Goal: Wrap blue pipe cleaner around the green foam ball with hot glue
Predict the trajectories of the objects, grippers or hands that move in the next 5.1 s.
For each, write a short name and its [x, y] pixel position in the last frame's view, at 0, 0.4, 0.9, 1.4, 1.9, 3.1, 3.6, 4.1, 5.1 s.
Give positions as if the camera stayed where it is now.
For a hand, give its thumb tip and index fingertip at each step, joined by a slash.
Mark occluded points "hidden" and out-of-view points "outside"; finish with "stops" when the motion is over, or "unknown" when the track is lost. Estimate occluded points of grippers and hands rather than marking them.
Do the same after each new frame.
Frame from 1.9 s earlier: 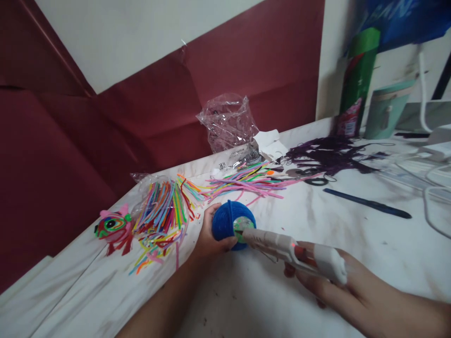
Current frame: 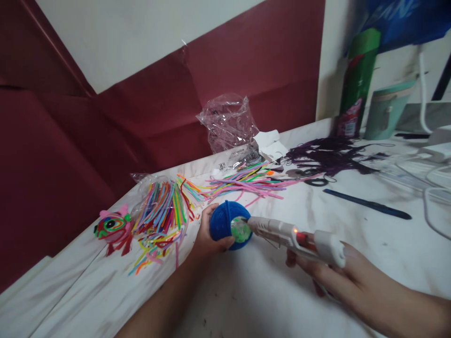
blue pipe-cleaner-wrapped green ball: [231, 224] [232, 225] [232, 226] [232, 226] [232, 227] [230, 225] [230, 226] [232, 225] [216, 219]
white hot glue gun: [296, 238] [296, 241] [295, 244] [295, 244] [294, 243] [295, 240] [295, 241] [295, 246] [291, 224]
left hand: [236, 239]/[219, 207] [236, 240]/[219, 207] [236, 241]/[219, 207] [237, 242]/[220, 207] [237, 242]/[220, 208] [235, 240]/[217, 207] [235, 239]/[217, 207] [236, 240]/[219, 207] [216, 226]/[203, 202]

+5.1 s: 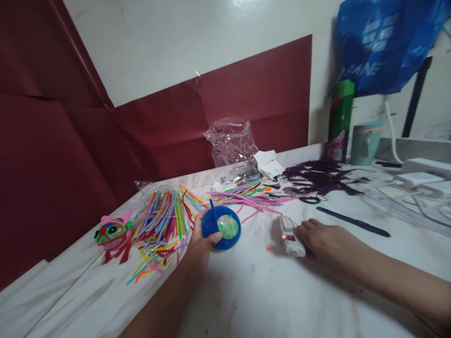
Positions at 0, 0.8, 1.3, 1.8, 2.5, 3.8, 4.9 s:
blue pipe-cleaner-wrapped green ball: [221, 228] [233, 237] [238, 240] [238, 240] stops
white hot glue gun: [290, 237] [297, 229] stops
left hand: [222, 234]/[208, 212] [239, 251]/[224, 217] [244, 255]/[227, 219] [246, 255]/[228, 220] [246, 253]/[228, 222] [244, 251]/[226, 222] [244, 247]/[226, 225]
right hand: [307, 245]/[302, 244] [274, 231]/[259, 223] [261, 235]/[255, 240] [258, 241]/[258, 249] [258, 245]/[257, 250] [260, 245]/[260, 252] [260, 247]/[261, 254]

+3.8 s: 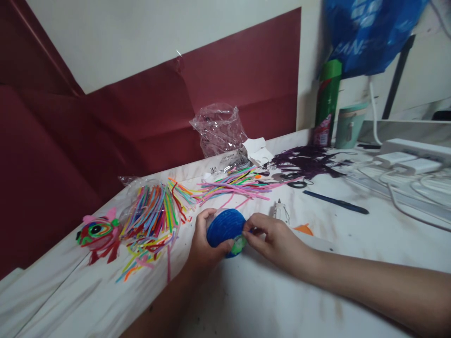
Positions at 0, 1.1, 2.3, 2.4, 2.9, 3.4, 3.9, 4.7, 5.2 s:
blue pipe-cleaner-wrapped green ball: [227, 233] [227, 234] [224, 231] [224, 230] [217, 227] [216, 225] [215, 222] [216, 224] [218, 225]
white hot glue gun: [282, 216] [282, 216] [282, 216] [282, 216] [282, 216] [282, 216] [282, 216] [303, 182] [274, 206]
left hand: [232, 240]/[214, 213] [232, 236]/[213, 216] [217, 222]/[208, 215] [216, 221]/[207, 215] [208, 219]/[199, 214] [209, 220]/[199, 212] [208, 217]/[199, 209] [212, 218]/[203, 211] [211, 219]/[203, 213]
right hand: [247, 233]/[247, 239] [247, 235]/[248, 242] [247, 230]/[248, 239] [248, 227]/[249, 236] [281, 204]/[277, 202] unknown

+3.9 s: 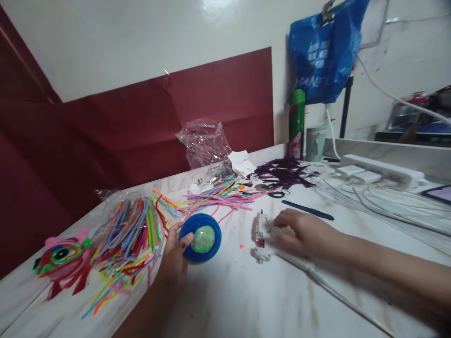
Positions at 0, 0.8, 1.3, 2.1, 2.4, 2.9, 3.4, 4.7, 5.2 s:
blue pipe-cleaner-wrapped green ball: [200, 238] [201, 239] [203, 240] [207, 242] stops
white hot glue gun: [262, 236] [276, 197] [256, 220] [249, 243] [251, 240] [252, 239] [250, 245] [254, 243] [254, 243]
left hand: [193, 233]/[184, 224] [196, 233]/[188, 226] [196, 235]/[188, 228] [201, 238]/[194, 228] [199, 237]/[192, 228] [200, 238]/[192, 228] [203, 239]/[194, 228] stops
right hand: [277, 230]/[277, 232] [278, 210]/[270, 213] [253, 231]/[244, 236] [251, 256]/[249, 267] [255, 255]/[254, 267] [257, 254]/[256, 269] [254, 260]/[254, 273] [260, 256]/[258, 273] [260, 257]/[258, 272]

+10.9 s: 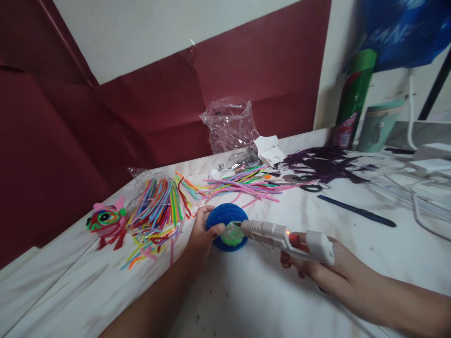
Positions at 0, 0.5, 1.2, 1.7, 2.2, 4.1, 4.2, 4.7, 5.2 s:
white hot glue gun: [287, 238] [287, 237] [287, 235] [285, 235] [286, 233] [302, 233] stops
left hand: [224, 224]/[214, 211] [226, 226]/[215, 211] [223, 223]/[213, 211] [220, 222]/[211, 210] [219, 221]/[210, 210] [212, 215]/[205, 208] [214, 217]/[205, 208] [232, 230]/[217, 214] [235, 233]/[219, 214]
right hand: [293, 256]/[290, 270] [295, 258]/[294, 273] [299, 255]/[291, 266] [296, 253]/[290, 264] [293, 254]/[288, 263] [327, 231]/[305, 227] [325, 229]/[306, 229] [252, 226]/[249, 232] [251, 230]/[248, 236]

